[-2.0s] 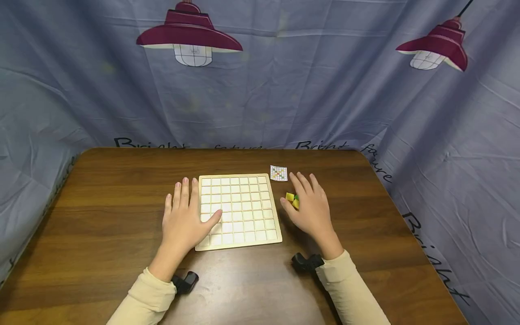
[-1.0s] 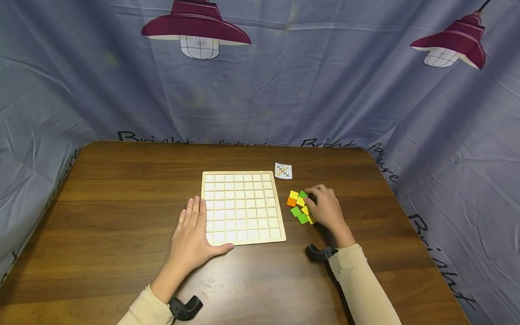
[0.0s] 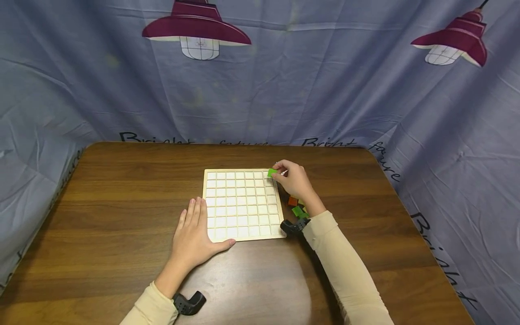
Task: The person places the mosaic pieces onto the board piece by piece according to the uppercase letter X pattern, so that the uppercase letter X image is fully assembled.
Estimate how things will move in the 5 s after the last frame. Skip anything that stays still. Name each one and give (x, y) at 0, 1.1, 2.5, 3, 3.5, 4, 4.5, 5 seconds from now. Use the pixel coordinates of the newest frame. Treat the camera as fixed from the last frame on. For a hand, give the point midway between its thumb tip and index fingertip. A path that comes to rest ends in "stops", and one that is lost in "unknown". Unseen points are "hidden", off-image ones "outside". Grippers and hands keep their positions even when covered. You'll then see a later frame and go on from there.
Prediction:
green square tile: (272, 172) (220, 182) stops
green square tile: (313, 204) (313, 204) (313, 204) (312, 203) (312, 191) (279, 182) (244, 186) (233, 188)
right hand: (277, 173) (225, 182) (317, 196) (318, 202) (317, 192) (284, 184) (248, 186) (236, 189)

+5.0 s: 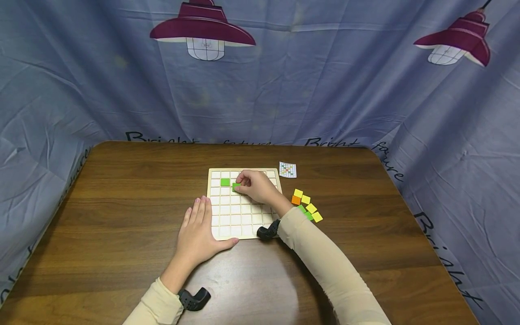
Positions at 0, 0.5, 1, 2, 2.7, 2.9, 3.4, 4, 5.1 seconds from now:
orange square tile: (296, 200) (296, 200) (296, 200) (296, 198) (295, 192) (289, 188) (253, 194) (245, 196) (246, 198)
right hand: (240, 187) (238, 191) (260, 185) (299, 200) (297, 193) (291, 190) (255, 197) (247, 199) (304, 209)

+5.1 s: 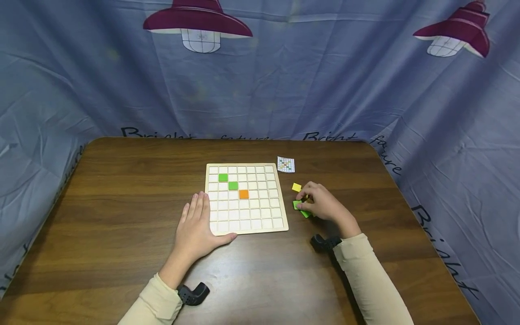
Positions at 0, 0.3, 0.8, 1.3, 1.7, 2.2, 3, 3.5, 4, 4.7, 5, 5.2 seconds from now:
green square tile: (297, 205) (290, 192) (261, 197) (254, 203) stops
green square tile: (306, 214) (306, 214) (306, 214) (306, 214) (306, 212) (306, 211) (290, 200) (266, 210) stops
yellow square tile: (297, 187) (297, 187) (297, 187) (297, 187) (297, 187) (297, 187) (297, 187) (297, 187) (297, 187) (294, 187) (286, 180) (271, 180)
right hand: (302, 205) (298, 195) (268, 197) (259, 202) (268, 199) (306, 209) (291, 204) (269, 213) (279, 201) (299, 187) (289, 181) (275, 181)

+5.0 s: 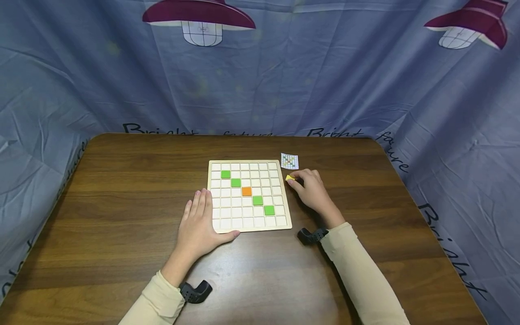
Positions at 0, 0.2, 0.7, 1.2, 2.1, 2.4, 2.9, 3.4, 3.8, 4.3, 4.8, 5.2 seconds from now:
yellow square tile: (289, 178) (274, 178) (263, 175) stops
yellow square tile: hidden hidden hidden hidden (307, 190) (305, 188) (284, 183) (261, 183) (256, 182) stops
right hand: (293, 179) (278, 178) (266, 176) (267, 175) (308, 188) (308, 190) (289, 185) (263, 187) (255, 186) (255, 184) (287, 182) (317, 194)

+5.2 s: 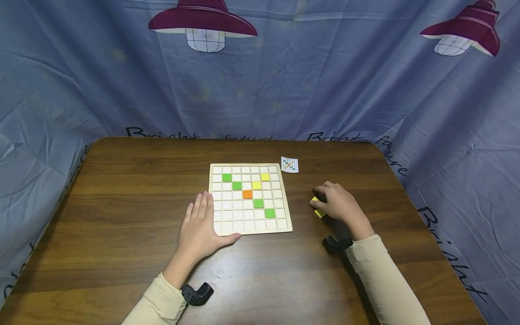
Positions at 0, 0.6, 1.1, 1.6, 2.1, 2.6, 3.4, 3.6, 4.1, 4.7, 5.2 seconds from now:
yellow square tile: (314, 200) (315, 196) (298, 190) (258, 195) (239, 200) (236, 204) stops
yellow square tile: (320, 213) (320, 213) (320, 213) (320, 213) (320, 213) (320, 213) (320, 213) (320, 213) (319, 211) (293, 199) (247, 203)
right hand: (317, 196) (316, 197) (302, 187) (262, 193) (243, 199) (241, 203) (298, 196) (318, 200) (325, 213) (300, 200) (254, 203)

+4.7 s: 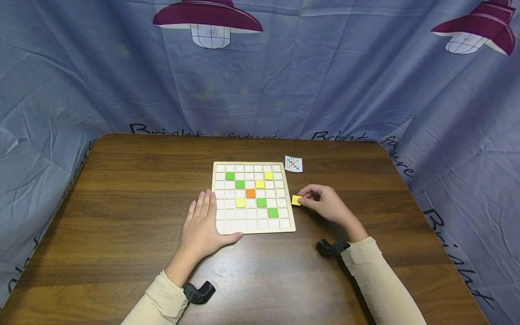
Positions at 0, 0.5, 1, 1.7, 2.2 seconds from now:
yellow square tile: (297, 200) (250, 203) (234, 210) (229, 213) (229, 213)
right hand: (303, 200) (257, 203) (240, 210) stops

